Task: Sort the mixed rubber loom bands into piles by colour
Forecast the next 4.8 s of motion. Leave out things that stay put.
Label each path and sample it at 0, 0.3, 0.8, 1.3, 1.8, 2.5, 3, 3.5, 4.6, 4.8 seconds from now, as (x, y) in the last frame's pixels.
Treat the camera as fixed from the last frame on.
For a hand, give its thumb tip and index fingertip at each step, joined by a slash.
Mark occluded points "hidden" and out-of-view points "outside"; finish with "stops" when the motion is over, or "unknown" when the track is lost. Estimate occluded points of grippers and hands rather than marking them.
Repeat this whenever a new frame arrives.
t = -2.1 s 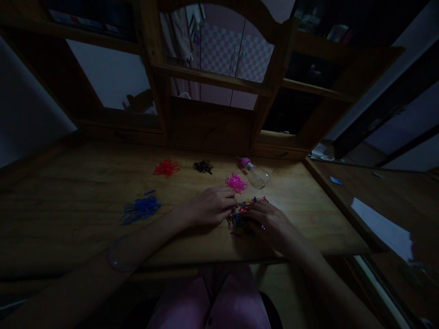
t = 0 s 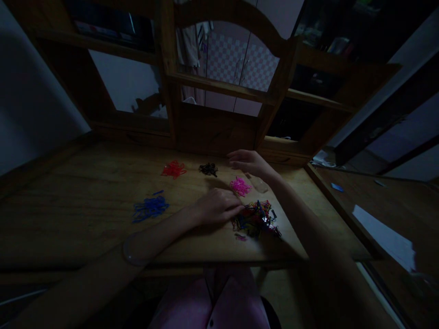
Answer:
black rubber band: hidden hidden hidden hidden hidden hidden hidden (272, 229) (229, 169) (211, 167)
left hand: (242, 209)/(239, 212) (241, 210)/(239, 211) (242, 211)/(237, 212) (241, 211)/(236, 214) (240, 211)/(236, 213) (240, 211)/(236, 213) (241, 211)/(236, 213) (242, 211)/(236, 213) (239, 212)/(230, 214) (237, 211)/(228, 215)
right hand: (231, 165)/(227, 158) (268, 190)/(261, 181) (277, 216)/(272, 212) (286, 231)/(283, 225) (281, 234)/(278, 229) (275, 215)/(272, 212) (281, 217)/(283, 215) (279, 233)/(275, 230) (229, 167)/(227, 167) (217, 165)/(213, 164)

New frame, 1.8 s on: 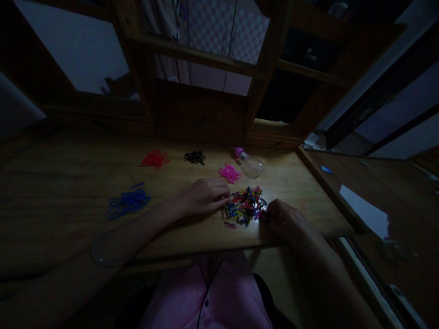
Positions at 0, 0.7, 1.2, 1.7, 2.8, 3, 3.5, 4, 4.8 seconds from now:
black rubber band: hidden hidden hidden (263, 214) (216, 155) (198, 154) (195, 152) hidden hidden
left hand: (229, 199)/(225, 201) (229, 199)/(225, 201) (230, 199)/(226, 201) (230, 199)/(225, 201) (228, 200)/(219, 203) (227, 199)/(218, 204) (229, 199)/(216, 203) (229, 194)/(232, 194) (227, 204)/(228, 204)
right hand: (272, 218)/(269, 214) (266, 201)/(263, 198) (272, 202)/(274, 200) (269, 218)/(266, 215) (216, 153)/(214, 153) (204, 152)/(199, 151) (206, 152)/(195, 148) (240, 131)/(236, 136) (262, 162)/(258, 169)

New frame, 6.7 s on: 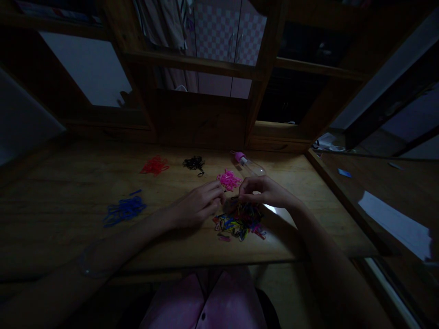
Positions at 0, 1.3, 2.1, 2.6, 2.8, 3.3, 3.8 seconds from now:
black rubber band: (239, 201) (218, 180) (201, 172) hidden hidden hidden hidden
left hand: (219, 201)/(222, 206) (215, 181)/(218, 178) (194, 170)/(203, 171) (200, 175)/(209, 173) (214, 190)/(221, 188) (223, 215)/(222, 215) (223, 219)/(224, 218)
right hand: (242, 200)/(242, 198) (241, 178)/(238, 183) (250, 172)/(247, 183) (264, 195)/(259, 192) (269, 215)/(265, 212) (267, 216)/(260, 215) (266, 212)/(265, 210)

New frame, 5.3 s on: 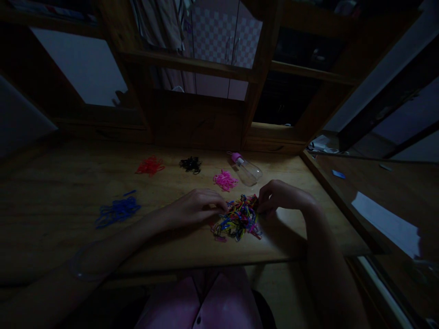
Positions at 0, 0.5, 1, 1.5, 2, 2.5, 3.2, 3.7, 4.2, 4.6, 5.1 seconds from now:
black rubber band: hidden hidden (228, 202) (222, 197) (218, 195) (212, 181) (195, 164) hidden hidden hidden hidden
left hand: (224, 213)/(229, 214) (224, 214)/(229, 215) (225, 205)/(229, 201) (222, 202)/(228, 198) (220, 188)/(228, 190) (210, 179)/(212, 178) (194, 164)/(198, 157) (211, 183)/(217, 180) (212, 186)/(219, 184) stops
right hand: (258, 213)/(261, 210) (268, 213)/(265, 214) (233, 203)/(234, 199) (225, 196)/(224, 195) (232, 188)/(221, 183) (245, 175)/(237, 175) (246, 201)/(241, 198) (246, 234)/(237, 224) (243, 220)/(239, 218) (245, 226)/(236, 220) (245, 233)/(240, 227)

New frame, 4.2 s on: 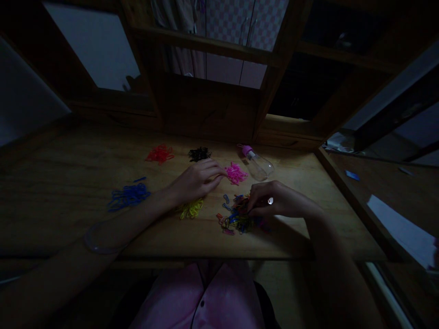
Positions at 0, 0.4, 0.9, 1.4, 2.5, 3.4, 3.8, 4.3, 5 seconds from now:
black rubber band: hidden hidden hidden hidden (247, 218) (257, 194) (222, 154) hidden hidden
left hand: (222, 179)/(229, 177) (222, 179)/(230, 178) (223, 179)/(231, 178) (223, 180)/(231, 179) (223, 180)/(229, 179) (223, 180)/(230, 179) (219, 186)/(221, 186) (219, 186)/(221, 187) (242, 235)/(246, 230)
right hand: (253, 215)/(248, 213) (255, 221)/(246, 215) (254, 228)/(249, 222) (257, 225)/(252, 217) (253, 221)/(248, 221) (260, 197)/(259, 191) (222, 155)/(223, 150) (217, 147)/(214, 144) (259, 158)/(255, 160)

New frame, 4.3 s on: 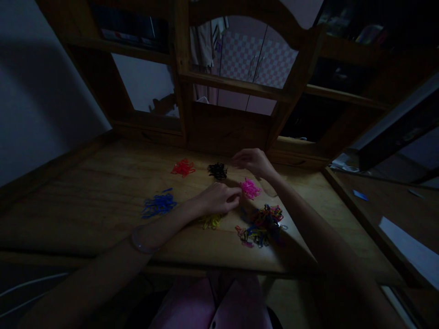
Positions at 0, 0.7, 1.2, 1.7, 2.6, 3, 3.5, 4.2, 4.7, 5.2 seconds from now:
black rubber band: hidden hidden hidden hidden (262, 218) (263, 211) (248, 202) (254, 198) (221, 169) (223, 168)
left hand: (238, 200)/(239, 201) (263, 247)/(266, 242) (262, 243)/(261, 240) (256, 227)/(255, 225) (258, 217)/(265, 217) (258, 210)/(261, 205) (254, 205)/(257, 203) (254, 199)/(257, 198) (222, 170)/(222, 168) (221, 170)/(225, 167)
right hand: (237, 164)/(234, 162) (276, 177)/(271, 178) (273, 178)/(269, 179) (276, 225)/(273, 225) (274, 231)/(269, 231) (270, 212)/(269, 210) (255, 203)/(253, 203) (257, 198)/(255, 197) (268, 185)/(264, 186) (271, 184)/(267, 184)

